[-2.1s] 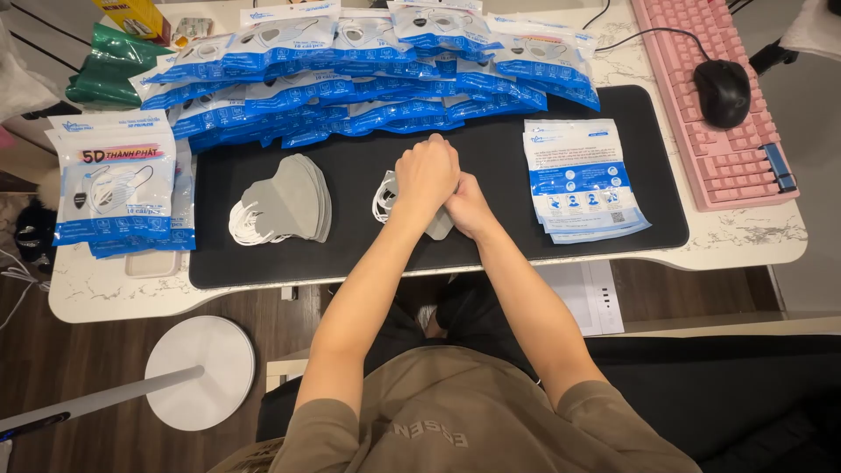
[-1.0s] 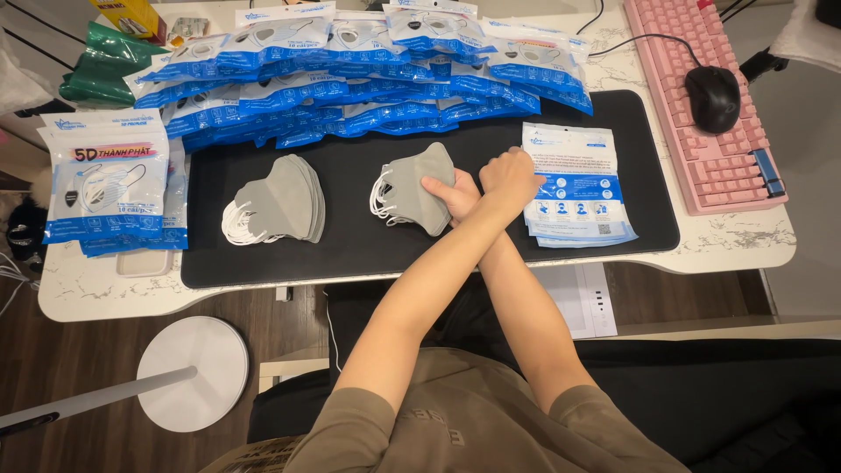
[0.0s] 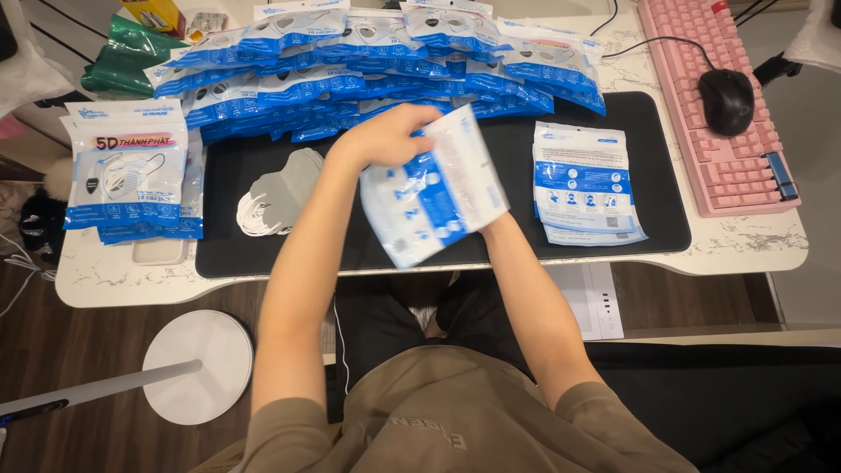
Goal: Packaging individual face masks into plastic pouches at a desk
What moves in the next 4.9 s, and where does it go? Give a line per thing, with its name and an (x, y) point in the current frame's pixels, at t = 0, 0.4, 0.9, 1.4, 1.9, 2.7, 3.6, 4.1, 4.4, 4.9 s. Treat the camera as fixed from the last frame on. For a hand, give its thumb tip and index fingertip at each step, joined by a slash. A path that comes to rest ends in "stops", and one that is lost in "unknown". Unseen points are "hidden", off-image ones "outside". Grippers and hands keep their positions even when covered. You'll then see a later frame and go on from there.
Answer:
stack of grey face masks: (442, 184) (454, 184) (455, 182) (448, 178) (474, 166) (460, 175) (477, 171) (467, 170) (469, 172) (452, 172)
blue and white plastic mask pouch: (435, 188) (398, 173) (392, 176) (381, 176) (394, 181) (405, 165) (424, 168) (419, 162) (422, 173) (410, 162)
left hand: (434, 143)/(449, 125) (411, 124)/(412, 121) (439, 180)/(427, 164) (414, 186)/(420, 181) (431, 184)/(423, 186) (431, 181)/(446, 136) (463, 184)/(465, 186) (450, 181)/(455, 169) (451, 176)/(461, 169) (434, 176)/(443, 175)
right hand: (431, 168)/(432, 169) (433, 164)/(428, 166) (430, 171)/(427, 164) (436, 182)/(442, 165) (473, 180)/(474, 136) (435, 181)/(452, 183) (454, 169)/(458, 177) (442, 166)/(444, 162) (443, 169)/(445, 172) (452, 161)/(440, 186)

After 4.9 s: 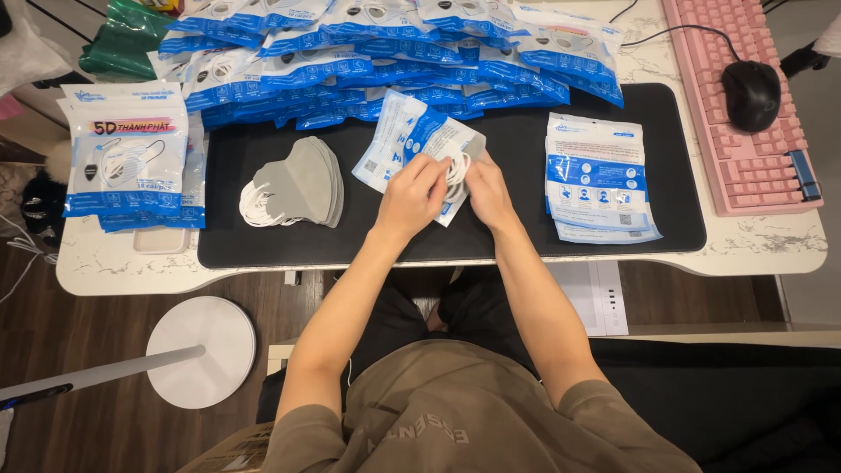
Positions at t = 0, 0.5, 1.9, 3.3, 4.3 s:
blue and white plastic mask pouch: (417, 155) (424, 152) (444, 144) (442, 171) (441, 185)
left hand: (442, 169)/(450, 169) (462, 185)/(468, 180) (434, 164)/(431, 156) (413, 119)/(417, 124) (429, 143)/(424, 141)
right hand: (461, 155)/(447, 180) (444, 160)/(445, 166) (501, 156)/(491, 114) (462, 121)/(464, 122) (449, 137)/(456, 140)

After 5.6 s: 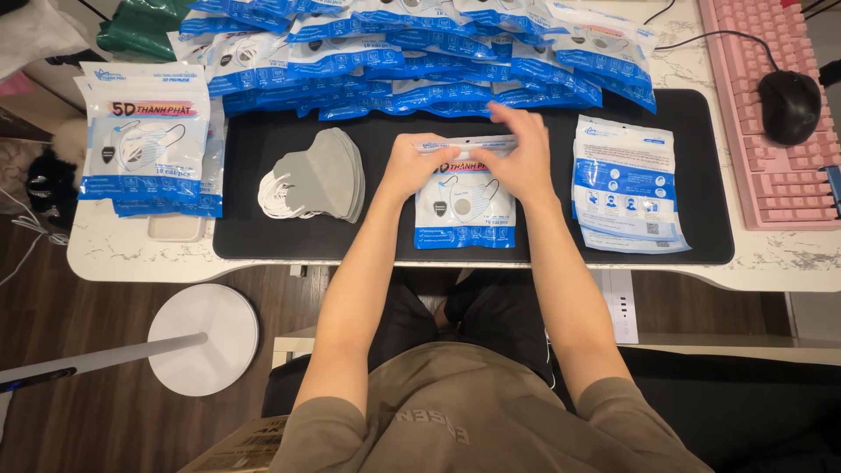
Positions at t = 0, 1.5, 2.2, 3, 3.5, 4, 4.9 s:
blue and white plastic mask pouch: (465, 192) (469, 156) (346, 39) (267, 30) stops
grey folded face mask: (317, 176) (317, 176) (317, 176) (317, 176) (323, 174) (354, 153) (470, 169)
left hand: (462, 152)/(456, 148) (430, 115)/(447, 122) (319, 42)/(274, 1) (272, 50)/(262, 39) (336, 165)/(308, 144) (346, 136)/(339, 119) (471, 150)/(467, 132)
right hand: (465, 153)/(487, 108) (488, 128)/(498, 117) (549, 110)/(513, 111) (511, 125)/(495, 120) (488, 154)/(459, 145) (483, 154)/(458, 143) (459, 164)/(459, 157)

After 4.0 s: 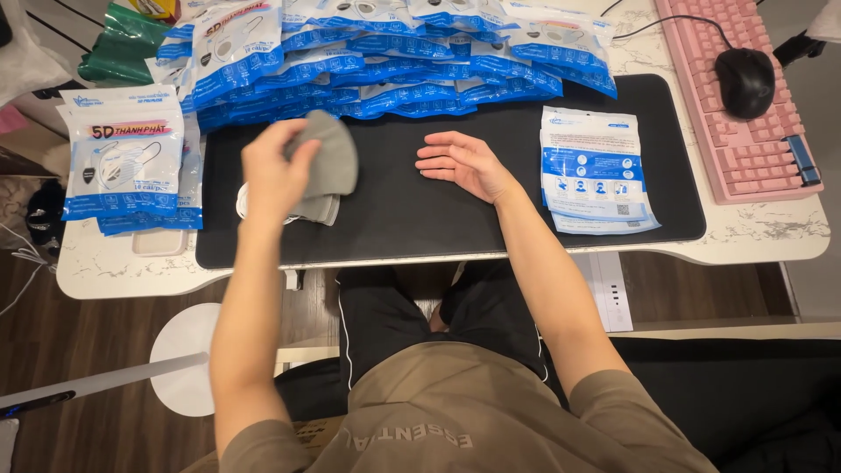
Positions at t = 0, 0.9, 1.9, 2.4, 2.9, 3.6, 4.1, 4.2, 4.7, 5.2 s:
grey folded face mask: (323, 155) (440, 164) (437, 160) (436, 160) (438, 160) (437, 161) (440, 160) (450, 159) hidden hidden
grey folded face mask: hidden (299, 176) (299, 176) (299, 176) (302, 173) (303, 174) (374, 162) (407, 162) (443, 157) (443, 153)
left hand: (317, 141)/(308, 124) (441, 146)/(435, 129) (299, 155)/(292, 145) (299, 156)/(285, 149) (289, 160)/(285, 154) (287, 158)/(285, 154) (367, 138)/(367, 130) (402, 139)/(401, 129) (437, 133)/(433, 131) (429, 130)/(429, 133)
right hand: (449, 147)/(426, 140) (430, 160)/(430, 153) (440, 147)/(431, 135) (442, 142)/(432, 135) (444, 143)/(433, 136) (443, 145)/(432, 135) (445, 133)/(431, 135) (449, 126)/(434, 132) (443, 152)/(434, 139) (443, 150)/(434, 143)

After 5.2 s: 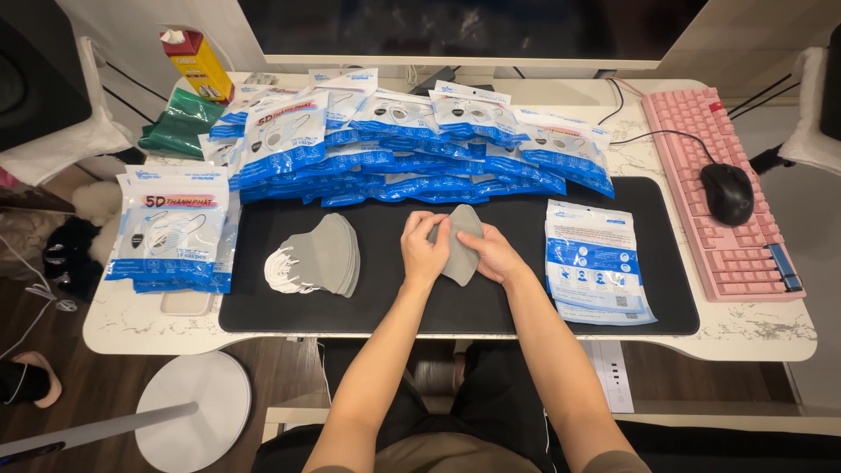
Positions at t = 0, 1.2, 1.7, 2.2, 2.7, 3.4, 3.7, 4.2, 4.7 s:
grey folded face mask: (318, 255) (318, 255) (318, 255) (318, 255) (318, 255) (343, 253) (430, 263) (459, 253) (459, 253)
left hand: (446, 219)/(446, 221) (445, 219)/(444, 225) (440, 222)/(444, 226) (411, 220)/(408, 208) (328, 237)/(318, 226) (336, 234)/(333, 232) (425, 240)/(422, 220) (453, 230)/(452, 223) (452, 230)/(450, 224)
right hand: (457, 233)/(449, 225) (454, 239)/(452, 232) (451, 237)/(449, 229) (451, 236)/(448, 226) (452, 231)/(446, 225) (451, 236)/(444, 231) (459, 233)/(448, 233) (476, 218)/(452, 222) (455, 240)/(448, 232)

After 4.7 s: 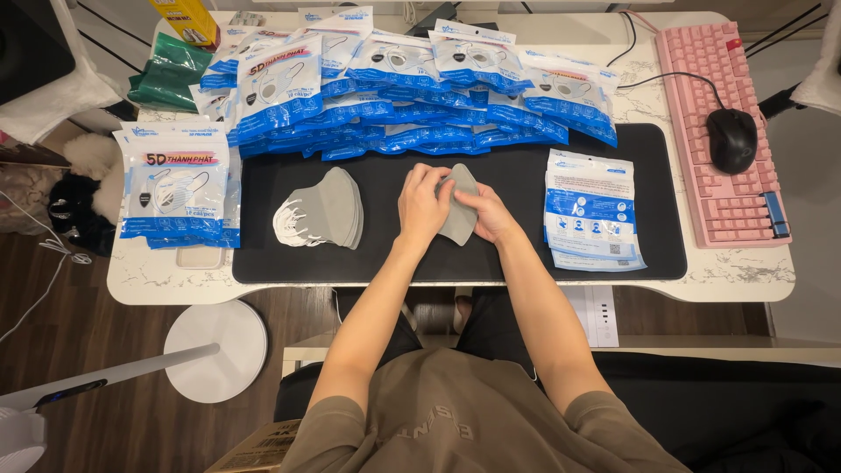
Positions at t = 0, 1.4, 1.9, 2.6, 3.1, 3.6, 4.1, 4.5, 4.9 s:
grey folded face mask: (323, 208) (323, 208) (323, 208) (323, 208) (323, 208) (335, 207) (409, 207) (460, 208) (462, 208)
left hand: (451, 182)/(448, 176) (331, 187)/(322, 180) (330, 188)/(321, 190) (321, 187)/(319, 180) (322, 186)/(318, 184) (314, 186)/(316, 191) (387, 184)/(388, 174) (444, 179)/(445, 176) (446, 178)/(446, 176)

